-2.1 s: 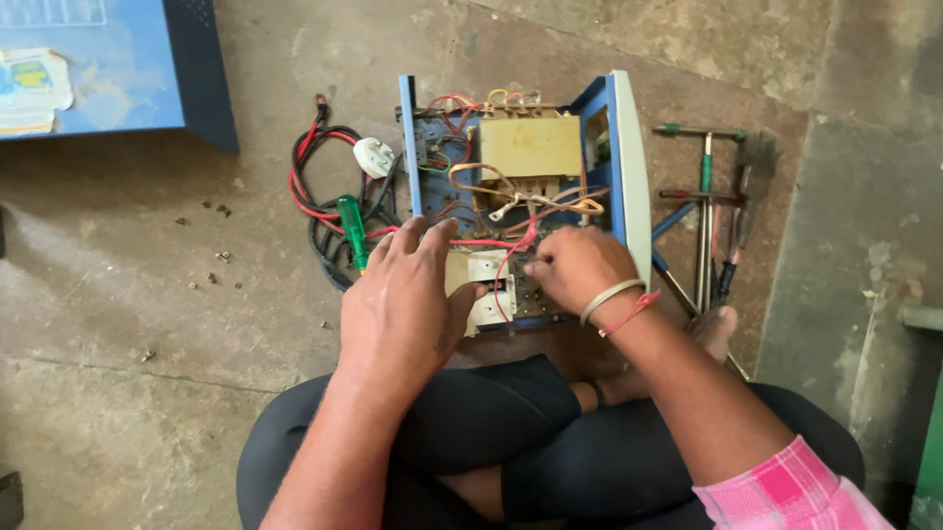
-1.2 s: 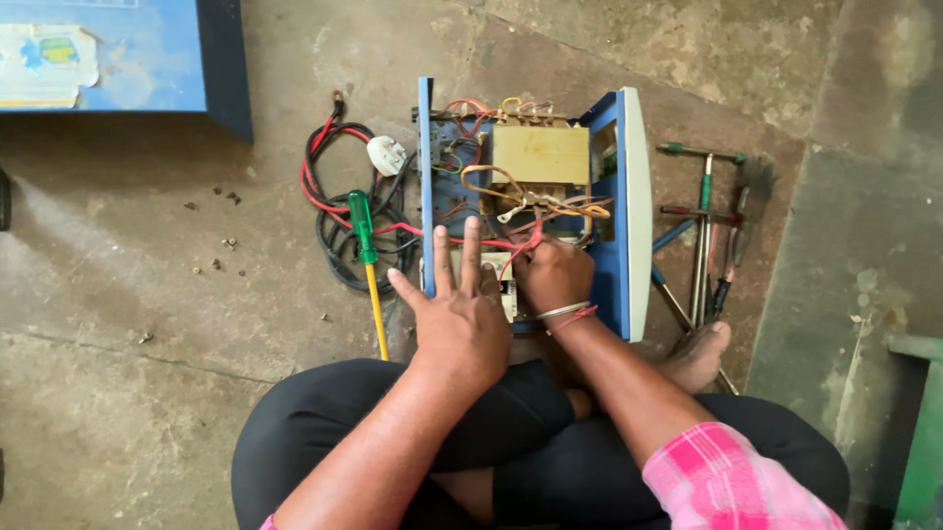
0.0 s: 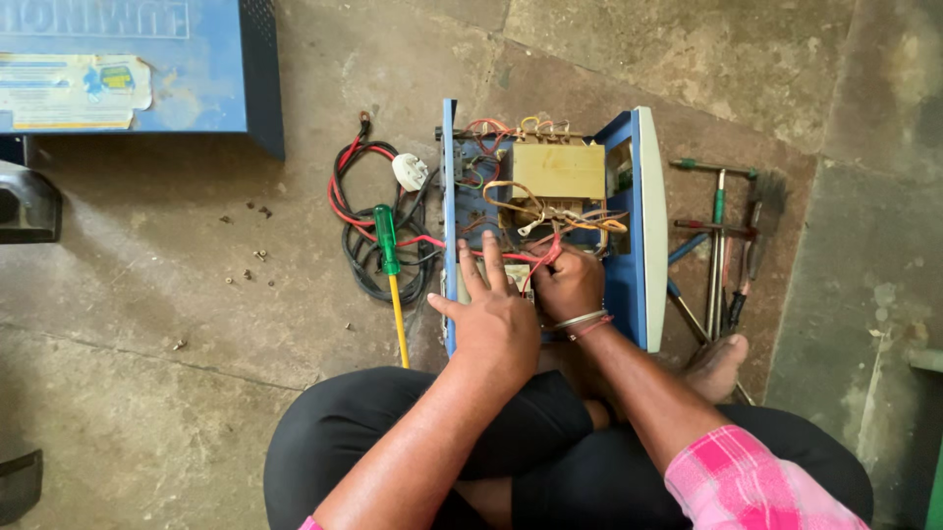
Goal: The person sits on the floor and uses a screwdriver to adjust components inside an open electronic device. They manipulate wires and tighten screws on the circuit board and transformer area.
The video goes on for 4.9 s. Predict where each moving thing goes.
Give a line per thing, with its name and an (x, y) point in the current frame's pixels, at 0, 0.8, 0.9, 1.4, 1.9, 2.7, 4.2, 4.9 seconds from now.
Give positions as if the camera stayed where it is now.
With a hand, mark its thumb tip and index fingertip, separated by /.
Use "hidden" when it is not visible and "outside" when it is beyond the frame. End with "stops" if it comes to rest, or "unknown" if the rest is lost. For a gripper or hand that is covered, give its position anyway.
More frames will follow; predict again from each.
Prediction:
left hand: (518, 320)/(507, 296) (513, 318)/(502, 278) (511, 316)/(501, 281) (491, 241)/(487, 238) (505, 222)/(501, 220) (488, 229)/(481, 227) (486, 236)/(479, 236) (498, 234)/(485, 227)
right hand: (536, 257)/(529, 248) (550, 240)/(548, 237) (547, 238)/(552, 244) (560, 266)/(568, 264) (640, 281)/(677, 239) (506, 366)/(515, 287) (517, 346)/(510, 285) (521, 334)/(513, 287)

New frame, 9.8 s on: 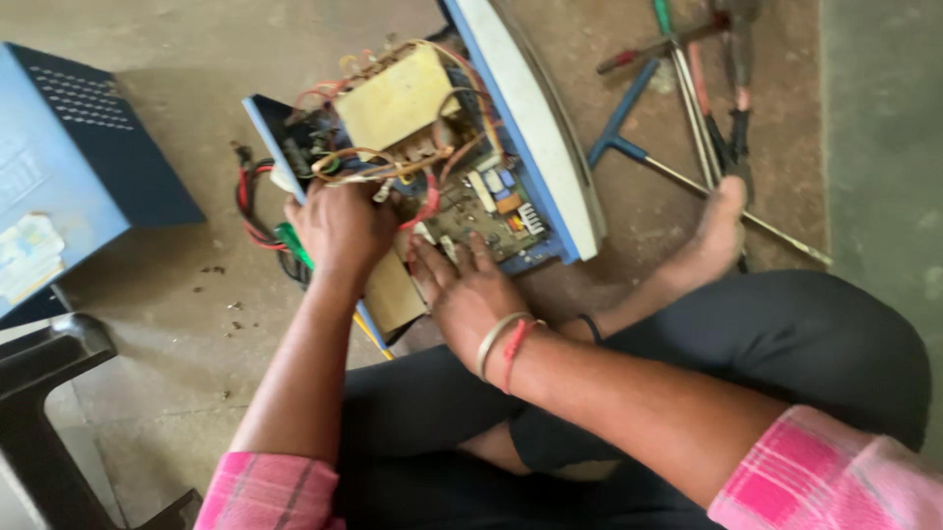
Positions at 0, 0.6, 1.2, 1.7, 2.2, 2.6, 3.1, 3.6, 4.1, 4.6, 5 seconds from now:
left hand: (393, 203)/(382, 190) (394, 219)/(386, 214) (386, 215)/(389, 221) (387, 216)/(389, 220) (397, 222)/(386, 223) (389, 230)/(385, 234) (393, 225)/(408, 225) (393, 224)/(388, 234) (376, 240)/(400, 232) (397, 223)/(378, 229) (392, 214)/(383, 223)
right hand: (446, 300)/(417, 255) (448, 352)/(412, 267) (445, 353)/(411, 270) (447, 350)/(413, 270) (446, 348)/(410, 267) (446, 349)/(415, 268) (449, 349)/(413, 267) (447, 347)/(416, 266) (450, 345)/(418, 266) (454, 347)/(423, 271) (458, 342)/(424, 268)

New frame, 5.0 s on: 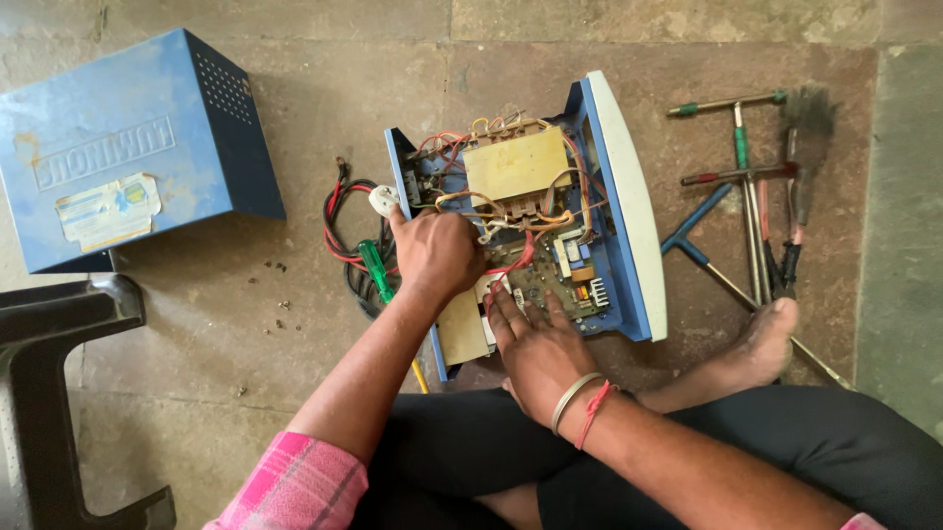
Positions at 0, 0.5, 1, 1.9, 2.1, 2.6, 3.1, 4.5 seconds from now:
left hand: (473, 247)/(462, 252) (462, 259)/(460, 251) (451, 257)/(454, 244) (458, 263)/(458, 258) (458, 251)/(449, 253) (438, 246)/(451, 237) (435, 249)/(437, 244) (406, 217)/(405, 200)
right hand: (509, 381)/(494, 303) (508, 380)/(491, 296) (487, 354)/(496, 307) (472, 279)/(480, 271) (466, 301)/(471, 295) (630, 287)/(635, 267) (686, 229)/(691, 218) (743, 281)/(748, 284)

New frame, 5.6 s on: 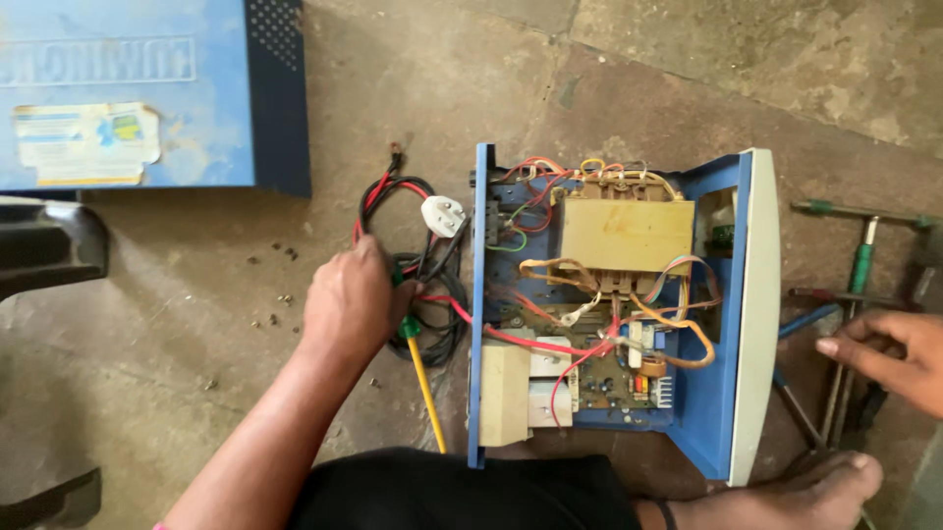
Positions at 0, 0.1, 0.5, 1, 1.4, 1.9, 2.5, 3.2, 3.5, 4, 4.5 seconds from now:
green-handled screwdriver with yellow shaft: (411, 336) (412, 340) outside (780, 422) (522, 317) (513, 336) (529, 347) (537, 427) (583, 356) (559, 375) (558, 376)
left hand: (415, 287)/(376, 269) (417, 285)/(383, 256) outside (536, 393)/(606, 335) (530, 346)/(509, 341) (525, 353)/(520, 323) (514, 346)/(506, 338) (517, 354)/(538, 336) (522, 339)/(528, 336) (535, 351)/(520, 348) (536, 351)/(530, 348)
right hand: (825, 348)/(843, 351) (814, 346)/(822, 340) outside/(562, 458) (671, 484)/(636, 413) (549, 367)/(563, 338) (561, 369)/(548, 336) (552, 387)/(544, 351) unknown

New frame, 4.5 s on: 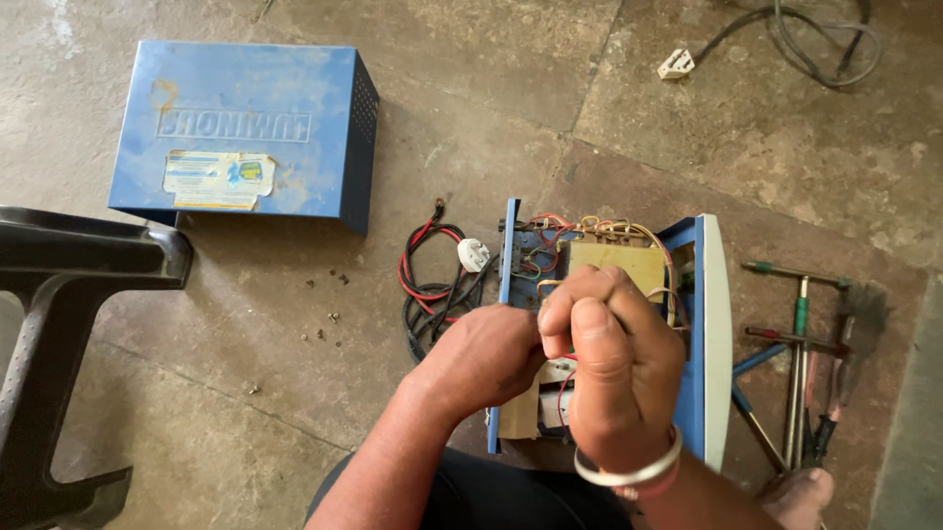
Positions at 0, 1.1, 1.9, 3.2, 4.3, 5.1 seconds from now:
green-handled screwdriver with yellow shaft: (560, 342) (577, 333) hidden hidden (589, 330) (578, 321)
left hand: (536, 354)/(531, 354) (524, 285)/(550, 248) (606, 357)/(592, 315) (548, 344)/(550, 336) (544, 344)/(557, 327) (542, 336)/(541, 320)
right hand: (593, 322)/(567, 341) (616, 294)/(580, 310) (556, 339)/(540, 360) (579, 318)/(549, 318) (657, 311)/(587, 330) (640, 291)/(577, 316)

